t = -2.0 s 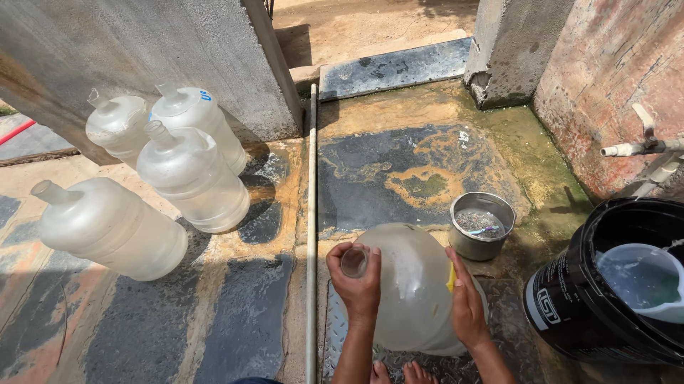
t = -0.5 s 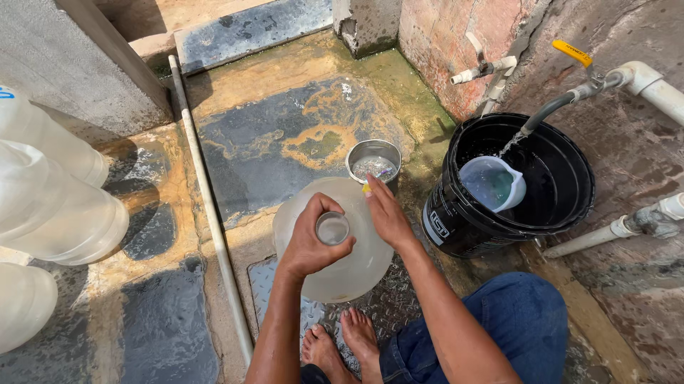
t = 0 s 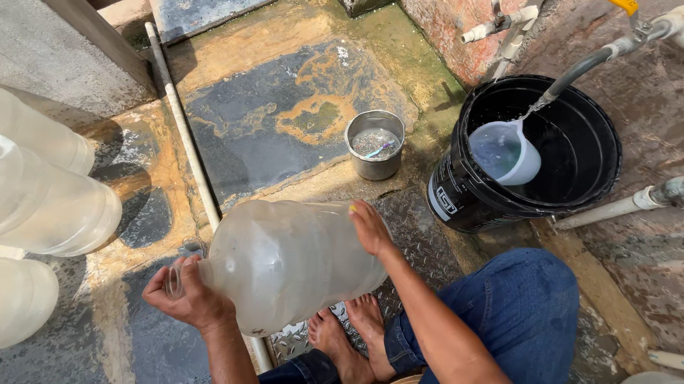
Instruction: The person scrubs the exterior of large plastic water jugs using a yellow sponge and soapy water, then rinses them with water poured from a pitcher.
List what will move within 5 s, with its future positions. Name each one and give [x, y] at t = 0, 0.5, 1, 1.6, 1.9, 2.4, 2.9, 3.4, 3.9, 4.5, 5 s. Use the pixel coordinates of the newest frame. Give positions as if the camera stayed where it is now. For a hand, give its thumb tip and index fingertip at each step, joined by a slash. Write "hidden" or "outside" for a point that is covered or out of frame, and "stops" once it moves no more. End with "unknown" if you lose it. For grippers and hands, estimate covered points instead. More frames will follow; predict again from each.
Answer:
large translucent plastic water jug: [291, 265] [288, 249] [304, 216] [313, 210] [327, 213] [330, 212] [320, 222] [311, 219] [277, 239] [280, 247] [245, 185]
yellow sponge: [353, 209] [415, 173] [507, 121] [535, 129] [596, 120] [431, 58] [549, 122] [329, 249] [314, 204] hidden hidden
pale blue plastic pitcher: [504, 153] [504, 153] [479, 128] [498, 139] [531, 145] [473, 61] [523, 149] [506, 164] stops
left hand: [187, 261]/[162, 271] [217, 224]/[194, 219] [307, 187]/[277, 174] [334, 174]/[305, 157] [365, 166]/[338, 144] [398, 148]/[371, 123] [358, 155]/[339, 143] [327, 177]/[304, 166] [211, 241]/[173, 230] [187, 228]/[159, 215] [33, 269]/[28, 249]
right hand: [352, 208]/[352, 198] [325, 184]/[306, 188] [486, 112]/[517, 96] [521, 131]/[531, 113] [567, 129]/[575, 99] [440, 59]/[425, 23] [533, 121]/[550, 96] [322, 264]/[332, 220] [323, 209]/[313, 191] [370, 205]/[357, 218] [408, 97]/[392, 105]

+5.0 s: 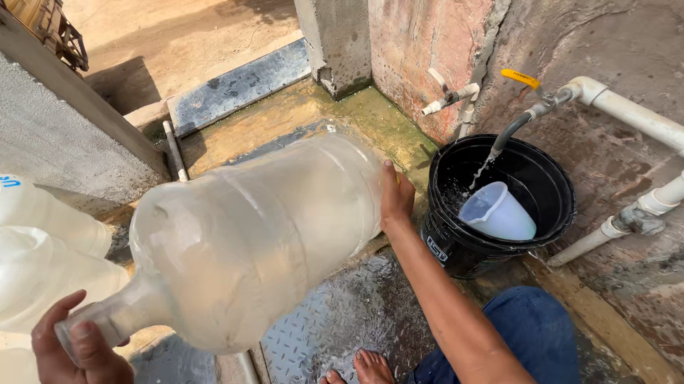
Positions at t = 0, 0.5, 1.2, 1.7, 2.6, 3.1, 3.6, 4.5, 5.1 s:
large translucent plastic water jug: [256, 243] [211, 185] [163, 188] [170, 166] [325, 260] [341, 253] [329, 251] [331, 255] [344, 263]
yellow sponge: hidden [389, 128] [327, 273] [333, 248] [346, 190] [319, 182] [364, 218] [340, 211] [314, 211]
left hand: [87, 319]/[81, 304] [272, 287]/[275, 277] [264, 266]/[273, 255] [229, 292]/[242, 272] [298, 274]/[254, 257] [312, 261]/[269, 242] [301, 261]/[261, 243] [304, 270]/[263, 263] [312, 250]/[281, 228]
right hand: [388, 163]/[378, 170] [414, 135]/[397, 117] [319, 273]/[312, 269] [330, 245]/[323, 243] [362, 188]/[347, 183] [312, 220]/[321, 176] [372, 264]/[370, 216] [332, 221]/[337, 187] [320, 231]/[317, 198]

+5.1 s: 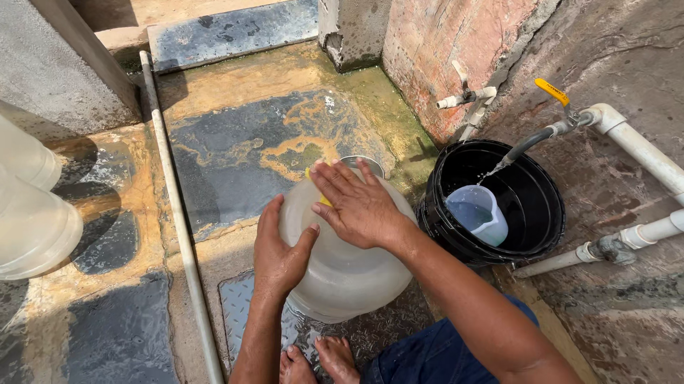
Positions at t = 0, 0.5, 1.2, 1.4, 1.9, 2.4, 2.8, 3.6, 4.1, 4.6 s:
large translucent plastic water jug: [344, 247] [353, 245] [347, 240] [348, 240] [355, 238] [353, 235] [361, 242] [352, 235] [354, 245] [349, 242]
yellow sponge: [320, 187] [331, 198] [348, 216] [357, 211] [333, 182] [396, 198] [379, 178] [396, 231] [335, 169] [367, 173]
left hand: [313, 229]/[280, 198] [317, 226]/[287, 190] [317, 229]/[281, 205] [320, 230]/[285, 204] [323, 229]/[283, 206] [332, 228]/[276, 213] [353, 219]/[318, 167] [337, 216]/[297, 181] [337, 229]/[289, 203] [339, 215]/[328, 173]
right hand: [324, 209]/[324, 173] [289, 228]/[291, 181] [361, 236]/[351, 224] [360, 230]/[356, 223] [336, 196]/[328, 175] [397, 214]/[393, 196] [379, 181]/[377, 158] [403, 238]/[404, 198] [338, 181]/[339, 152] [368, 174]/[369, 160]

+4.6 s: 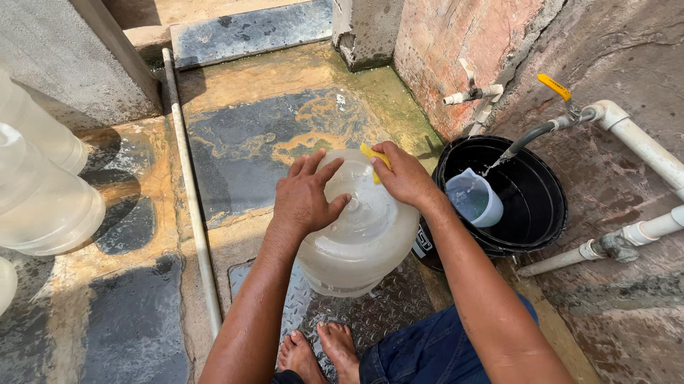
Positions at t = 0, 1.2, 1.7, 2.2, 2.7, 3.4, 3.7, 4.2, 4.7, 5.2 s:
large translucent plastic water jug: [355, 226] [341, 216] [354, 221] [356, 217] [355, 228] [354, 222] [350, 223] [316, 189] [315, 237] [303, 235]
yellow sponge: [375, 161] [351, 235] [377, 210] [353, 226] [379, 172] [402, 189] [422, 204] [432, 167] [389, 195] [365, 210]
left hand: [347, 199]/[337, 159] [334, 195]/[313, 158] [329, 191]/[329, 161] [329, 191]/[329, 161] [322, 195]/[325, 166] [317, 191]/[308, 164] [267, 208]/[269, 194] [173, 270]/[201, 186] [238, 226]/[263, 211] [236, 229]/[260, 225]
right hand: [376, 162]/[377, 149] [364, 252]/[356, 218] [391, 225]/[381, 212] [371, 221]/[352, 214] [370, 198]/[375, 159] [400, 203]/[409, 173] [429, 203]/[420, 190] [429, 179]/[415, 152] [366, 201]/[359, 193] [367, 201]/[359, 196]

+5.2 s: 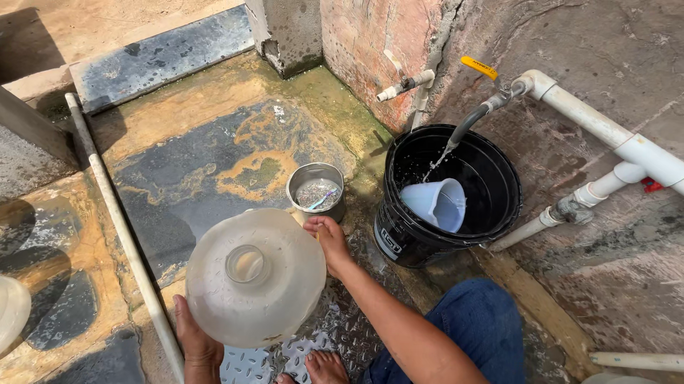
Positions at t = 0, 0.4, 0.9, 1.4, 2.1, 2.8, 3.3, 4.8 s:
large translucent plastic water jug: [256, 279] [245, 262] [245, 262] [241, 273] [246, 273] [273, 265] [262, 270] [242, 330]
yellow sponge: [317, 235] [446, 136] [451, 140] [466, 174] [486, 217] [314, 134] [452, 182] [221, 281]
pale blue plastic pitcher: [434, 205] [434, 205] [434, 205] [424, 210] [449, 191] [341, 128] [426, 196] [456, 196]
left hand: [175, 298]/[207, 282] [163, 301]/[189, 290] [137, 263]/[129, 238] [247, 239]/[215, 220] [264, 232]/[228, 219] [308, 206]/[285, 191] [286, 216]/[256, 205] [115, 368]/[86, 365]
right hand: [318, 225]/[309, 221] [430, 123]/[432, 120] [438, 154]/[433, 142] [444, 203]/[437, 184] [475, 193]/[474, 188] [326, 129]/[285, 88] [441, 183]/[442, 145] [243, 303]/[232, 280]

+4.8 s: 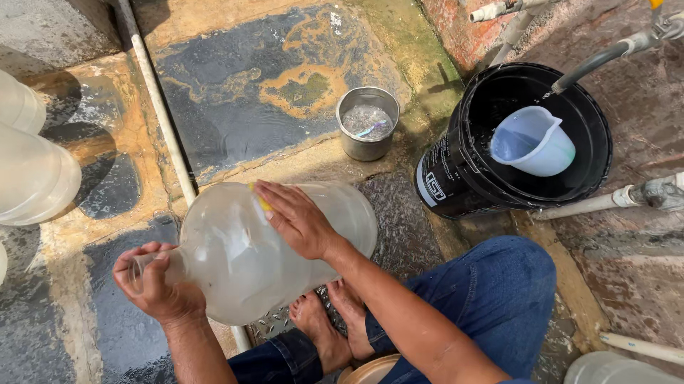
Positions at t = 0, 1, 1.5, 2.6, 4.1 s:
large translucent plastic water jug: [273, 247] [255, 194] [266, 48] [201, 56] [335, 200]
yellow sponge: [261, 196] [431, 113] [495, 50] hidden [228, 189]
left hand: [160, 260]/[132, 252] [31, 274]/outside [303, 196]/[284, 175] [261, 224]/[259, 207] [297, 201]/[248, 171]
right hand: [280, 222]/[270, 198] [434, 110]/[400, 112] [497, 69]/[492, 31] [301, 198]/[291, 202] [256, 210]/[238, 193]

